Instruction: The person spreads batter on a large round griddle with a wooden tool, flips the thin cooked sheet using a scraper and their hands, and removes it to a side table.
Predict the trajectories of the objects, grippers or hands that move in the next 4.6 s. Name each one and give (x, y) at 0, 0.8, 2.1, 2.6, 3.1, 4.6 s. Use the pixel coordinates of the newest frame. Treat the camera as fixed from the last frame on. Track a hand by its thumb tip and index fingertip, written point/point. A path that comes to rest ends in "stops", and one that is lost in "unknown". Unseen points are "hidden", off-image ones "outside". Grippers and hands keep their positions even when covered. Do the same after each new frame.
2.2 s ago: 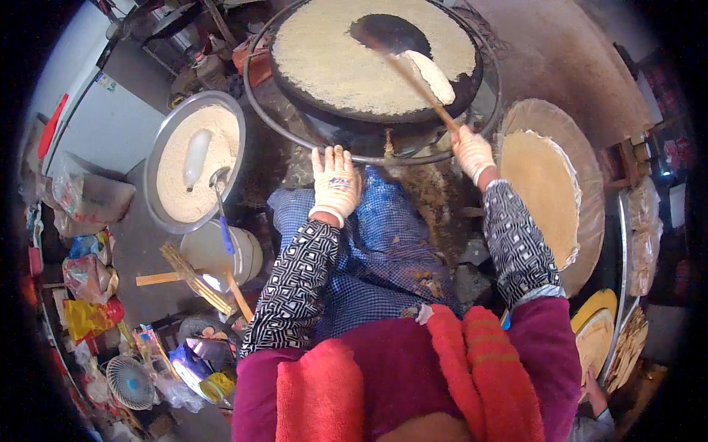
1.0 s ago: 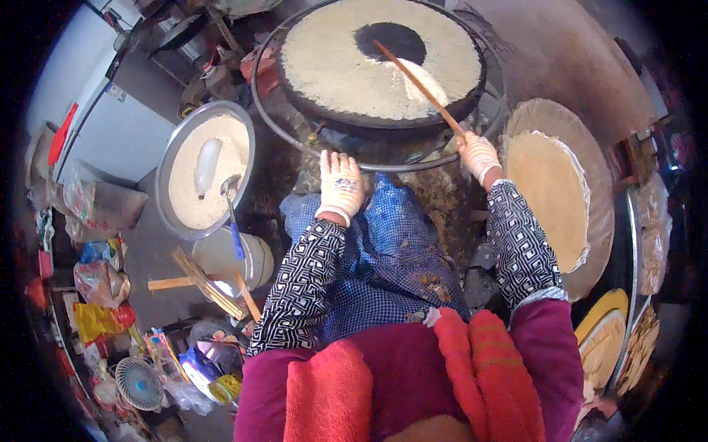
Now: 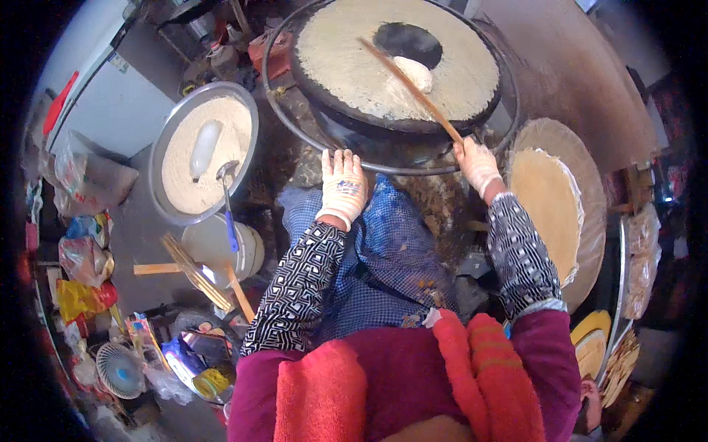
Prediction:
thin wooden spreading stick: (412, 88) (439, 84) (431, 90) (452, 87) (454, 89) (465, 99)
large round rotating griddle with ring handle: (396, 64) (394, 64) (399, 63) (404, 65) (405, 70) (421, 68)
lump of pale dough: (413, 74) (421, 61) (420, 57) (430, 56) (431, 54) (449, 62)
left hand: (361, 178)/(353, 154) (312, 147)/(309, 132) (311, 151)/(304, 133) (383, 183)/(376, 161) (335, 167)/(332, 146) (378, 188)/(370, 162)
right hand: (459, 145)/(467, 147) (479, 142)/(487, 145) (475, 141)/(482, 143) (487, 141)/(495, 147) (488, 139)/(495, 143) (496, 154)/(500, 158)

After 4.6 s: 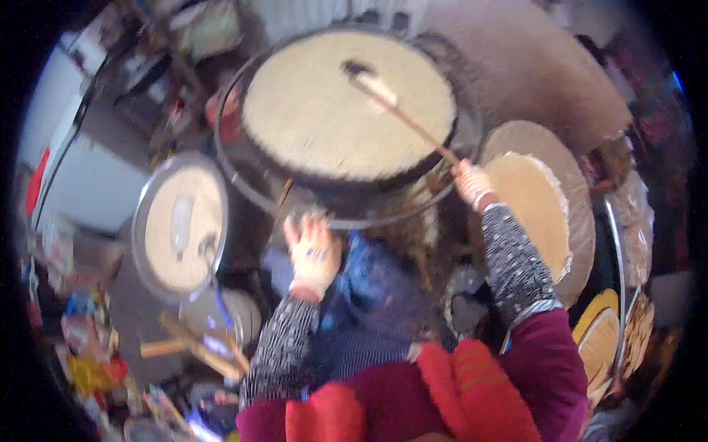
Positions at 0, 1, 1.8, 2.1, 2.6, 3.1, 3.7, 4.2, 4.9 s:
thin wooden spreading stick: (407, 120) (408, 118) (376, 122) (402, 137) (371, 132) (380, 157) (343, 166) (364, 182) (413, 147)
metal ladle with blue handle: (214, 282) (214, 282) (214, 282) (214, 282) (214, 282) (219, 280) (198, 252) (337, 142) (249, 228)
lump of pale dough: (378, 88) (382, 88) (375, 84) (374, 75) (343, 74) (337, 87) (322, 97) (351, 107) (232, 168)
left hand: (336, 243)/(322, 219) (299, 221)/(296, 220) (254, 208)/(253, 205) (329, 234)/(320, 229) (330, 280)/(317, 248) (228, 304)/(214, 292) (220, 281)/(201, 262) (340, 171)/(323, 146) (251, 236)/(254, 229)
right hand: (453, 168)/(458, 171) (451, 165)/(457, 166) (426, 185)/(424, 170) (418, 176)/(412, 168) (389, 172)/(386, 161) (374, 204)/(372, 189) (353, 205)/(352, 191) (372, 240)/(369, 224) (435, 205)/(430, 193)

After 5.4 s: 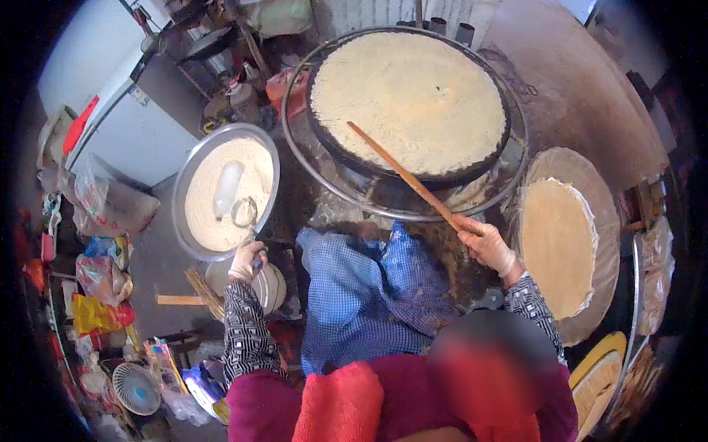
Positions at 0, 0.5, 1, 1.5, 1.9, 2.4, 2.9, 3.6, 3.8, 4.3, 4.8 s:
thin wooden spreading stick: (405, 175) (382, 147) (454, 149) (482, 194) (480, 164) (422, 117) (457, 125) (410, 153) (416, 152) (482, 111) (507, 92)
left hand: (262, 242)/(262, 241) (308, 189)/(311, 163) (391, 222)/(395, 211) (322, 204)/(347, 182) (387, 212)/(391, 182) (399, 178)/(378, 138) (359, 220)/(357, 200) (419, 234)/(411, 213) (411, 235)/(407, 215) (354, 209)/(352, 201) (308, 170)/(311, 169)
right hand: (467, 229)/(462, 212) (416, 211)/(413, 196) (477, 210)/(473, 195) (487, 264)/(483, 248) (494, 242)/(487, 225) (444, 195)/(441, 178) (483, 185)/(479, 164) (434, 218)/(434, 199) (450, 217)/(449, 194) (504, 165)/(501, 148) (518, 132)/(517, 123)

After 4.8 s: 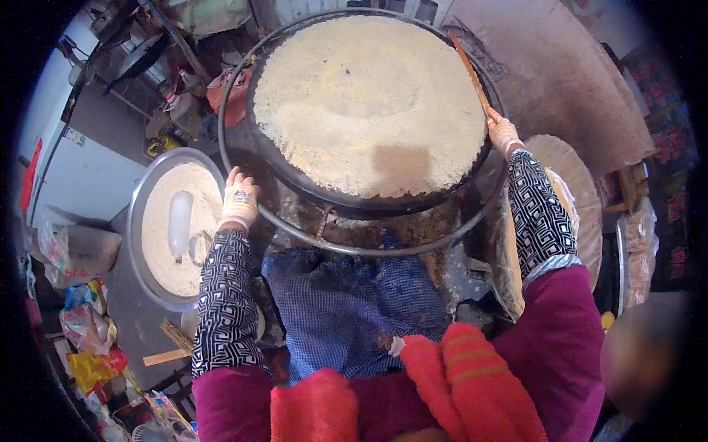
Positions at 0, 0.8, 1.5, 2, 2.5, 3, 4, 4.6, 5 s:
thin wooden spreading stick: (472, 75) (246, 290) (244, 370) stops
wide flat wooden scraper: (242, 371) (242, 371) (239, 396) (303, 263) (412, 238) (433, 198) (477, 210) (308, 207) (462, 205)
left hand: (254, 196)/(257, 195) (379, 326)/(371, 302) (330, 319)/(332, 297) (359, 317)/(350, 300) (426, 276)/(426, 233) (424, 196)/(425, 153) (460, 207)/(472, 164) (291, 196)/(277, 161) (450, 212)/(456, 163)
right hand: (487, 119)/(485, 109) (352, 359)/(331, 347) (256, 408)/(271, 410) (422, 372)/(401, 347) (450, 333)/(458, 307) (457, 298)/(450, 277) (464, 319)/(470, 296) (372, 286)/(365, 259) (451, 323)/(460, 298)

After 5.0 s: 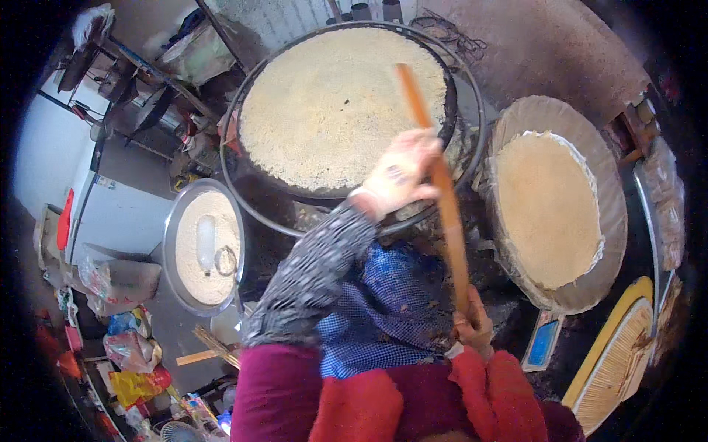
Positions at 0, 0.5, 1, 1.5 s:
wide flat wooden scraper: (444, 188) (366, 194) (330, 186) (285, 216)
left hand: (432, 196)/(429, 146) (361, 187)/(350, 153) (297, 231)/(286, 209) (382, 264)/(378, 254)
right hand: (451, 313)/(460, 286) (421, 281)/(410, 261) (381, 273)/(380, 246) (359, 275)/(353, 251)

